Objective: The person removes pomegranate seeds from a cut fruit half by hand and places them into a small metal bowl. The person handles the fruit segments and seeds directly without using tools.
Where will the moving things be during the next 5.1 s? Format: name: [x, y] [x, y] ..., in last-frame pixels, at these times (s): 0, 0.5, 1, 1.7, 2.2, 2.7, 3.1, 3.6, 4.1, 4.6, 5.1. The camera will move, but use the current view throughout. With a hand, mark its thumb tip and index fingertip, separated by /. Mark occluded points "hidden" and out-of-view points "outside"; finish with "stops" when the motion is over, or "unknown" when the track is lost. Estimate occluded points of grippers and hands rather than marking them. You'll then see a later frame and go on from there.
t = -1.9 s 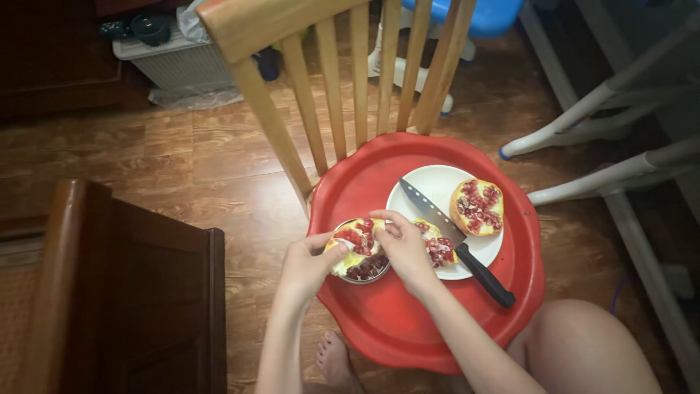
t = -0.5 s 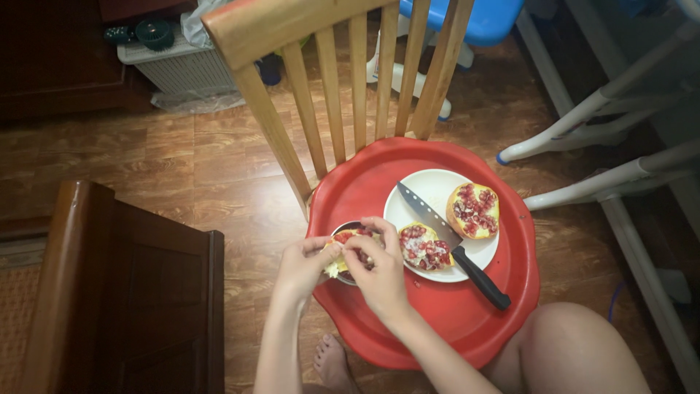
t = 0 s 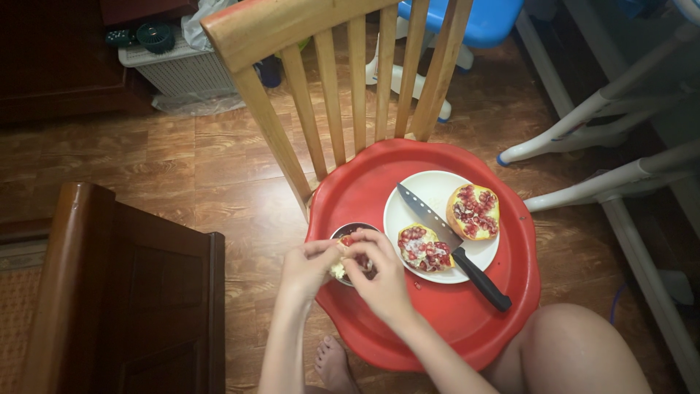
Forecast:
right hand: [347, 262]/[349, 254] [351, 264]/[347, 235] [356, 253]/[355, 250] [341, 263]/[343, 257] [350, 262]/[351, 238] [356, 247]/[350, 239] [366, 246]/[354, 245] [378, 186]/[379, 176] [362, 183]/[364, 180] [413, 285]/[410, 272] [419, 293]/[418, 288]

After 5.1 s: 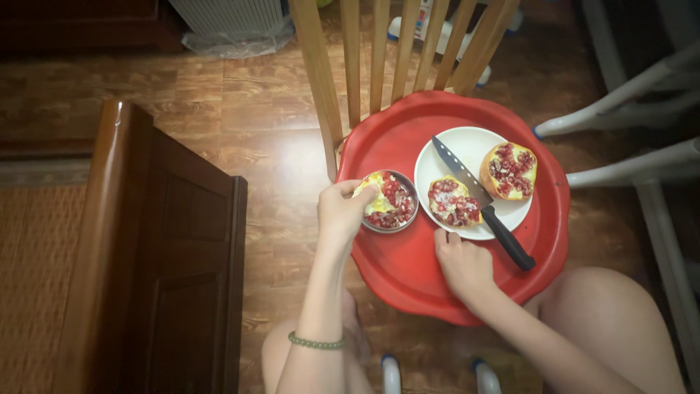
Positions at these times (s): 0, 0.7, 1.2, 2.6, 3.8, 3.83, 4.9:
pomegranate segment with yellow rind: [376, 193] [373, 198] [377, 204] [371, 202] [363, 201] stops
left hand: [374, 186]/[372, 185] [370, 193]/[367, 191] [374, 202]/[370, 198] [358, 199]/[355, 197] stops
right hand: [450, 246]/[449, 241] [390, 200]/[395, 184] [390, 207]/[395, 191] [409, 202]/[397, 187] [406, 200]/[407, 186] [407, 199]/[408, 185] [404, 207]/[405, 182]

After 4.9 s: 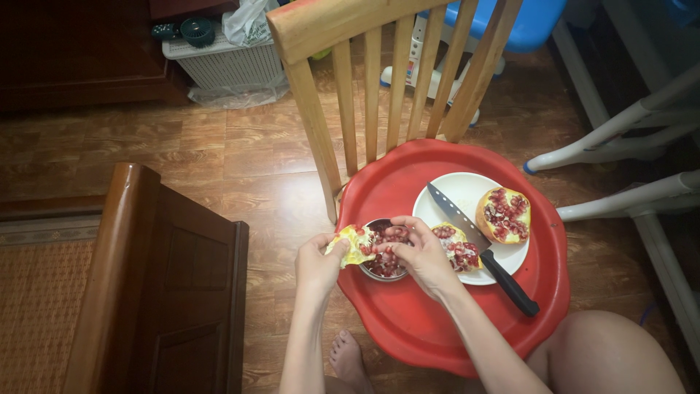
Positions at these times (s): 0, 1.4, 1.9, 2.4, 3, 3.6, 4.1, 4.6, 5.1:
pomegranate segment with yellow rind: [352, 245] [358, 242] [364, 242] [365, 240] [360, 239] [363, 241] [367, 240] stops
left hand: [345, 240]/[343, 237] [350, 238]/[347, 234] [361, 238]/[355, 236] [363, 237]/[357, 236] [355, 238]/[350, 236] [355, 239]/[350, 235] [356, 240]/[354, 235] [357, 241]/[359, 236] [361, 245]/[364, 241]
right hand: [394, 248]/[394, 223] [397, 237]/[394, 230] [379, 243]/[377, 234] [378, 242]/[380, 236] [382, 247]/[381, 242] [437, 217]/[437, 215] [461, 206]/[463, 202] [374, 250]/[383, 234] [385, 251]/[383, 240]

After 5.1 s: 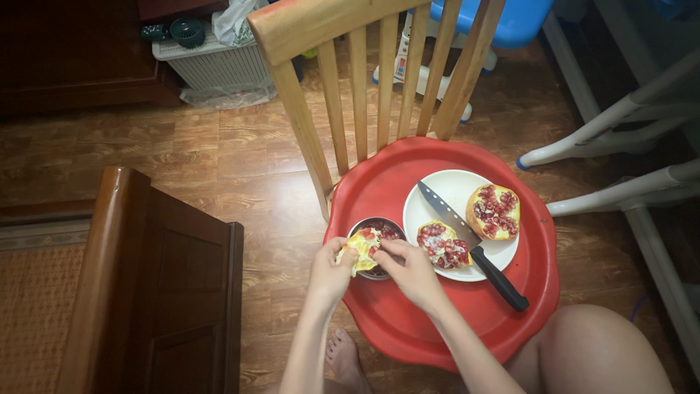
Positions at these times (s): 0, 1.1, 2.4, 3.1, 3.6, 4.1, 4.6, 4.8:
pomegranate segment with yellow rind: [362, 248] [357, 249] [347, 247] [347, 246] [352, 247] stops
left hand: [355, 248]/[358, 244] [349, 249]/[352, 243] [335, 248]/[340, 240] [335, 246]/[340, 240] [338, 247]/[344, 240] [341, 247]/[346, 240] [344, 246]/[351, 240] [348, 247]/[351, 240]
right hand: [377, 254]/[376, 243] [379, 247]/[374, 235] [388, 238]/[385, 235] [387, 236]/[390, 221] [464, 204]/[459, 192] [470, 210]/[462, 203] [458, 225]/[450, 215] [408, 231]/[407, 217]

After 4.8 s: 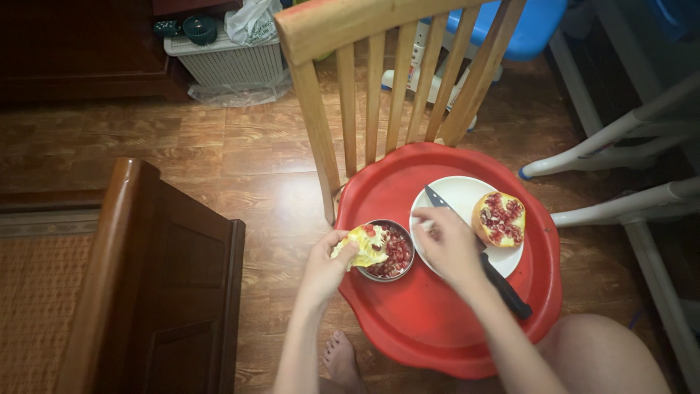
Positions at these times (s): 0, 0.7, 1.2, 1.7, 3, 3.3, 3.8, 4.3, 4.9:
pomegranate segment with yellow rind: [363, 245] [364, 251] [362, 251] [361, 254] [376, 254] [378, 254] [369, 262] [372, 262] [367, 266]
left hand: [356, 243]/[359, 237] [356, 244]/[355, 237] [353, 247]/[351, 240] [352, 249]/[350, 241] [375, 242]/[377, 241] [371, 241]/[375, 244] [369, 245]/[369, 248] stops
right hand: [417, 230]/[416, 215] [380, 234]/[373, 228] [377, 235]/[371, 229] [377, 237]/[373, 236] [391, 246]/[384, 229] [392, 241]/[383, 225] [386, 259]/[380, 233] [397, 247]/[387, 231] [383, 262]/[377, 234]

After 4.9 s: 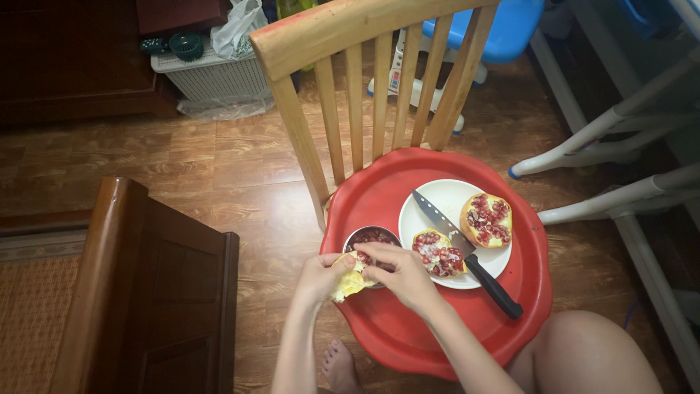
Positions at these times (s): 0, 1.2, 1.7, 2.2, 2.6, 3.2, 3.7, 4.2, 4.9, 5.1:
pomegranate segment with yellow rind: [352, 276] [357, 273] [356, 270] [356, 270] [355, 270] [352, 265] [351, 254] [350, 256] stops
left hand: [353, 257]/[356, 261] [356, 255]/[359, 256] [355, 254]/[358, 255] [356, 255]/[357, 255] [359, 255]/[358, 254] [347, 251]/[355, 242] [345, 248]/[353, 239] [347, 245]/[357, 236] [342, 246]/[350, 236] [342, 246]/[351, 236]
right hand: [366, 271]/[359, 245] [371, 259]/[365, 248] [375, 253]/[364, 244] [373, 258]/[367, 244] [374, 262]/[370, 247] [390, 243]/[383, 236] [388, 271]/[382, 268] [404, 252]/[389, 251] [401, 265]/[379, 265] [400, 271]/[381, 272]

